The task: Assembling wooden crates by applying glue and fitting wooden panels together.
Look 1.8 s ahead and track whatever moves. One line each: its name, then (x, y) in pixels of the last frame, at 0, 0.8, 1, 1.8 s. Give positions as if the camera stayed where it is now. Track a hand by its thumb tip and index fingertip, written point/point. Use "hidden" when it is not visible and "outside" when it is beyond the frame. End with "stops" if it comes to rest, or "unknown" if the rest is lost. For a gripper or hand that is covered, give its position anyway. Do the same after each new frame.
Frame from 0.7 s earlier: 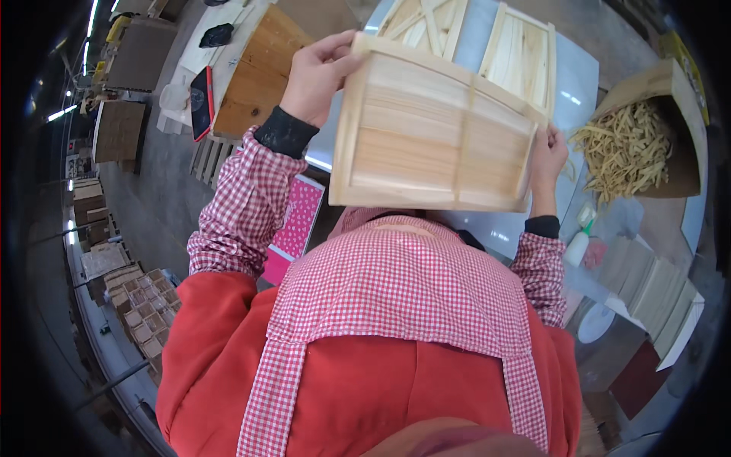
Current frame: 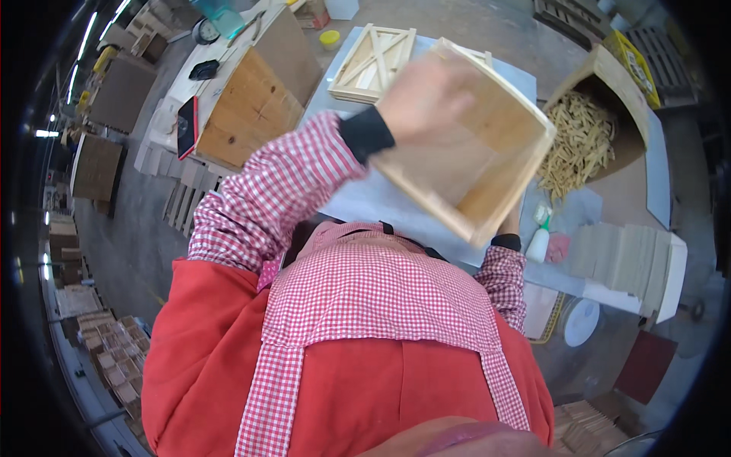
assembled wooden crate: (468, 149) (477, 138) (476, 134) (285, 187)
left hand: (469, 105)/(473, 73) (467, 40)/(464, 46) (463, 43)/(463, 56) (262, 230)/(270, 211)
right hand: (511, 154)/(495, 145) (557, 100)/(551, 107) (568, 117)/(556, 125) (349, 163)/(346, 164)

